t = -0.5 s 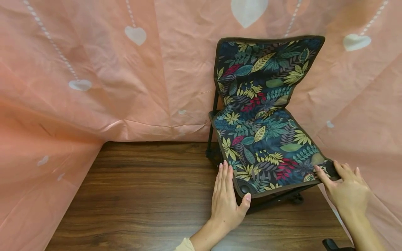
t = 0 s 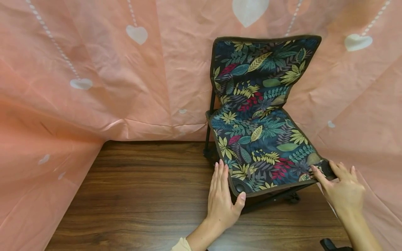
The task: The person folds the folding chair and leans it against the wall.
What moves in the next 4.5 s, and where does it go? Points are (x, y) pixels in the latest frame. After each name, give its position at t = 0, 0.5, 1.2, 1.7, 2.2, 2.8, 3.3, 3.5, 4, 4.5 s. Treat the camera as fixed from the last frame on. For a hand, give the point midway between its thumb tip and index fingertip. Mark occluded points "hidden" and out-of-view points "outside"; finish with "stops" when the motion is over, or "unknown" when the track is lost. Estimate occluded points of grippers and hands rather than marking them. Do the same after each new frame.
leaf-patterned folding chair: (258, 127) (259, 127) (260, 127) (262, 128) (265, 128) (267, 128) (269, 127) (269, 127) (267, 127) (273, 127)
right hand: (325, 163) (326, 164) (326, 164) (327, 166) (328, 168) (330, 169) (330, 170) (331, 171) (334, 170) (335, 171)

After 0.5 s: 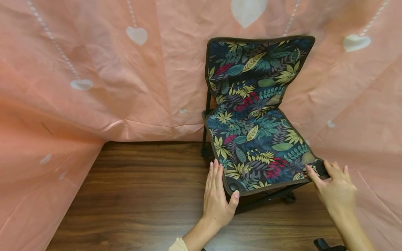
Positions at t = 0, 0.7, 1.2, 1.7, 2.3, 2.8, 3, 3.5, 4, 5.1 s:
leaf-patterned folding chair: (254, 127) (255, 127) (257, 127) (259, 127) (261, 127) (263, 127) (263, 127) (262, 126) (267, 126) (269, 125)
right hand: (320, 163) (320, 163) (321, 165) (322, 167) (323, 168) (324, 169) (325, 170) (327, 170) stops

